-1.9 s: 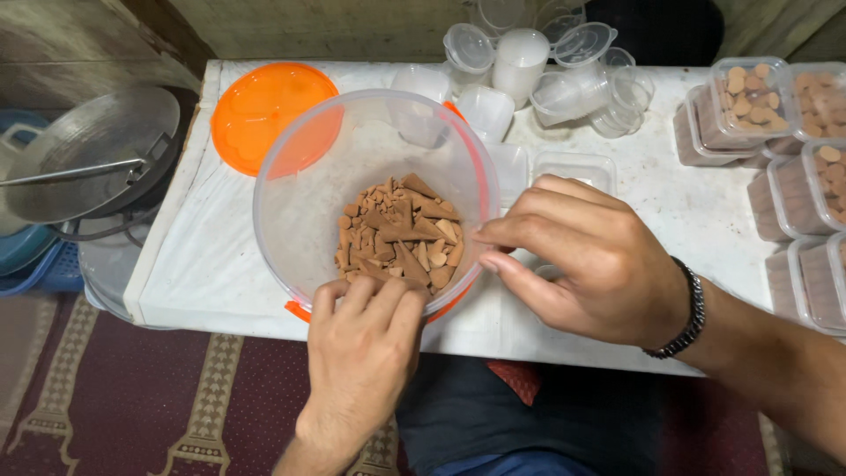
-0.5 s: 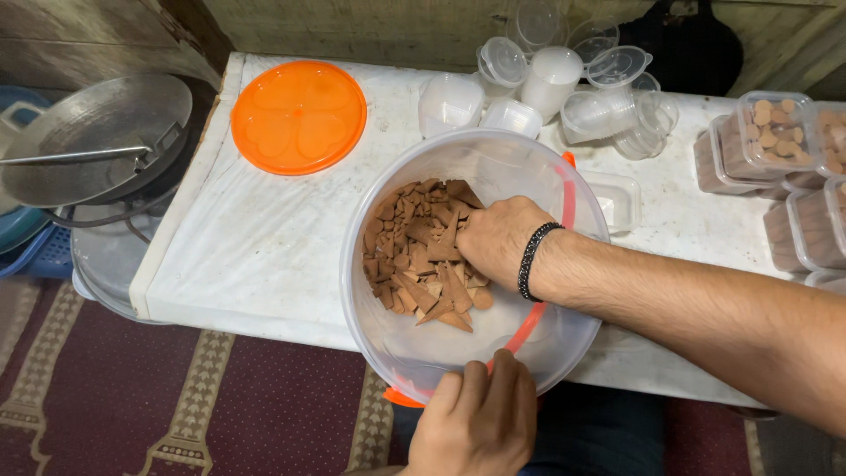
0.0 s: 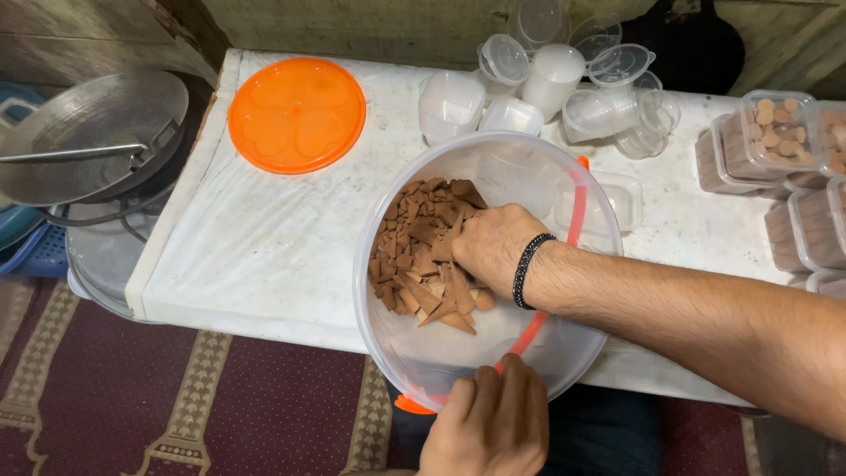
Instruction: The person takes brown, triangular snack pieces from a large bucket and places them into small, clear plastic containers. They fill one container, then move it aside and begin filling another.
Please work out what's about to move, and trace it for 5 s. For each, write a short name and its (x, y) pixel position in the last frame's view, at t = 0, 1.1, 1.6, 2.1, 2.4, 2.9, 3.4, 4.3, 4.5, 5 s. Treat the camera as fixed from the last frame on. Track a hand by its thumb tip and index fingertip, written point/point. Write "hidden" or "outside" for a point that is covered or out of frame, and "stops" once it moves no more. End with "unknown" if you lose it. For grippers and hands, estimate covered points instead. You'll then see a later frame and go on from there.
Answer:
large clear bucket with orange handle: (486, 271) (435, 233) (414, 201) (408, 205) (408, 205) (408, 205) (408, 205) (415, 202) (421, 208) (454, 264)
brown cone-shaped snack piece: hidden (469, 241) (631, 309) hidden hidden hidden hidden hidden hidden hidden
left hand: (521, 390)/(515, 399) (492, 336)/(485, 349) (449, 306)/(453, 313) (598, 373)/(580, 288) (575, 353)/(568, 263) (570, 344)/(562, 261) (569, 345)/(559, 263) (497, 323)/(483, 275) (448, 313)/(456, 313) (503, 380)/(501, 378)
right hand: (491, 258)/(482, 260) (535, 248)/(519, 253) (653, 310)/(639, 304) (591, 328)/(580, 322) (577, 321)/(577, 322) (573, 328)/(579, 327) (574, 326)/(577, 324) (621, 293)/(624, 269) (598, 285)/(602, 258) (491, 256)/(488, 238)

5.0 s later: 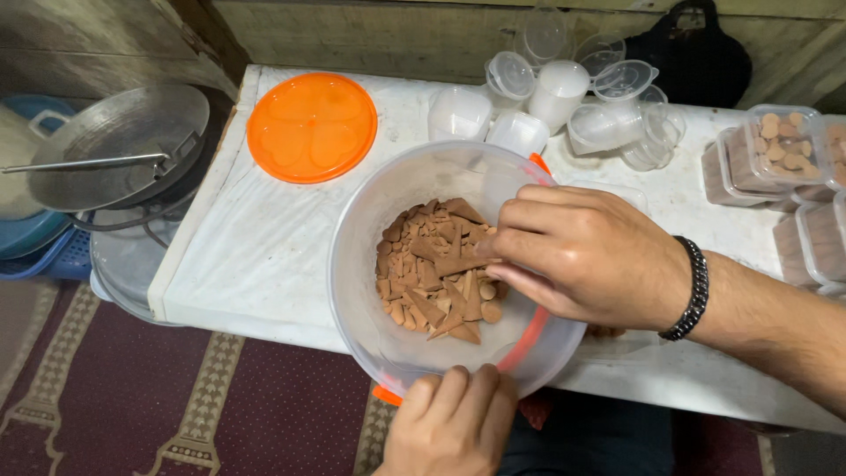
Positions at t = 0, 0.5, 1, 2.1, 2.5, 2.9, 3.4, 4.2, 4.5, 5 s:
large clear bucket with orange handle: (457, 274) (481, 290) (487, 293) (489, 296) (489, 297) (442, 257) (416, 215) (415, 207) stops
brown cone-shaped snack piece: hidden hidden hidden hidden hidden (456, 272) (653, 309) (596, 328) (585, 326) (593, 340)
left hand: (501, 385)/(501, 384) (511, 397)/(507, 403) (513, 395)/(512, 407) (517, 398)/(516, 407) (521, 404)/(520, 410) (502, 358)/(495, 368) (450, 317)/(467, 304) (582, 365)/(573, 283) (571, 355)/(565, 279) (571, 355)/(562, 277)
right hand: (490, 266)/(488, 249) (450, 257)/(448, 252) (441, 296)/(431, 288) (445, 277)/(435, 273) (454, 298)/(445, 293) (479, 275)/(471, 286) (662, 309)/(637, 307) (597, 331)/(600, 339) (588, 336)/(586, 338) (599, 343)/(597, 339)

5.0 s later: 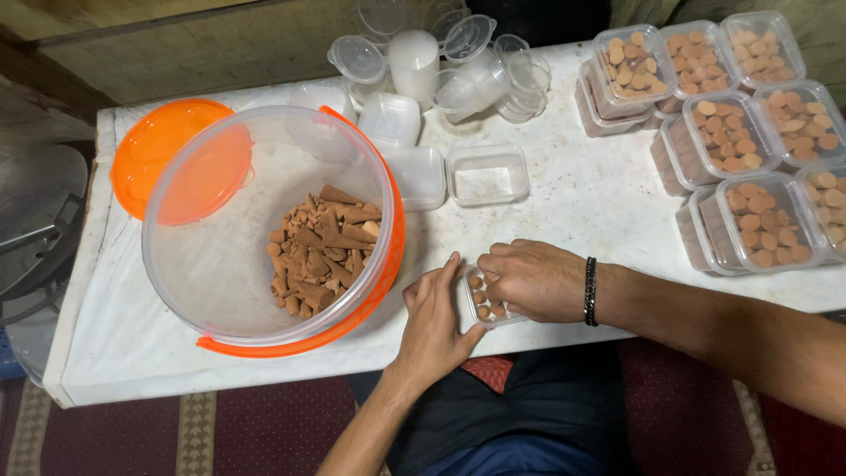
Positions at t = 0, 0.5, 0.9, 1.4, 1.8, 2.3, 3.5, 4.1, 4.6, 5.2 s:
large clear bucket with orange handle: (274, 229) (274, 229) (274, 229) (288, 226) (323, 268) (355, 282) (378, 274) (304, 243) (278, 220) (276, 225)
brown cone-shaped snack piece: hidden hidden hidden hidden hidden hidden hidden (400, 277) (545, 274) hidden
left hand: (484, 326)/(454, 254) (489, 337)/(458, 260) (408, 365)/(391, 355) (296, 349)/(308, 323) (342, 387)/(356, 383) (378, 397)/(375, 396) (393, 388)/(392, 401) (343, 349)/(347, 351) (327, 322)/(322, 310) (500, 334)/(473, 255)
right hand: (508, 307)/(504, 304) (510, 296)/(503, 299) (507, 289)/(508, 282) (400, 294)/(387, 281) (336, 282)/(333, 267) (389, 249)/(393, 259) (412, 249)/(417, 262) (431, 271)/(434, 269) (563, 269)/(556, 276) (528, 292)/(527, 298)

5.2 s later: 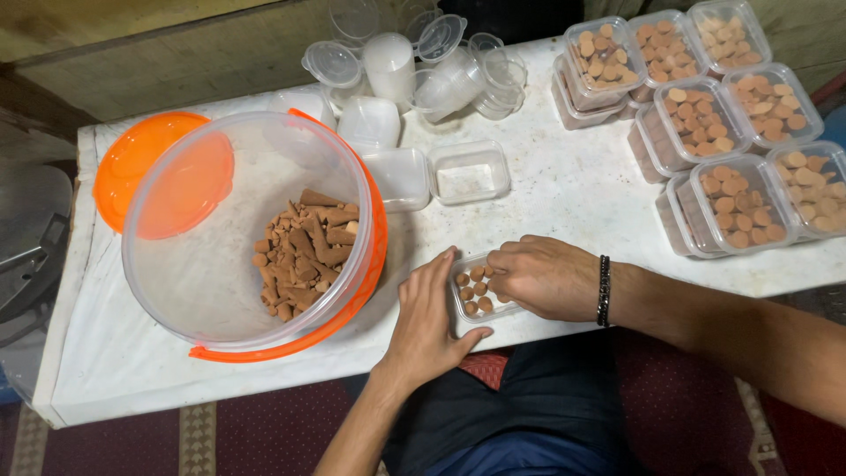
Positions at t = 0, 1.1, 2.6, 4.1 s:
large clear bucket with orange handle: (255, 234) (255, 234) (255, 234) (276, 232)
left hand: (484, 330)/(452, 253) (475, 317)/(450, 250) (477, 317)/(449, 248) (277, 340)/(265, 322)
right hand: (510, 288)/(509, 293) (496, 296)/(503, 297) (502, 303)/(500, 299) (259, 248)/(237, 233)

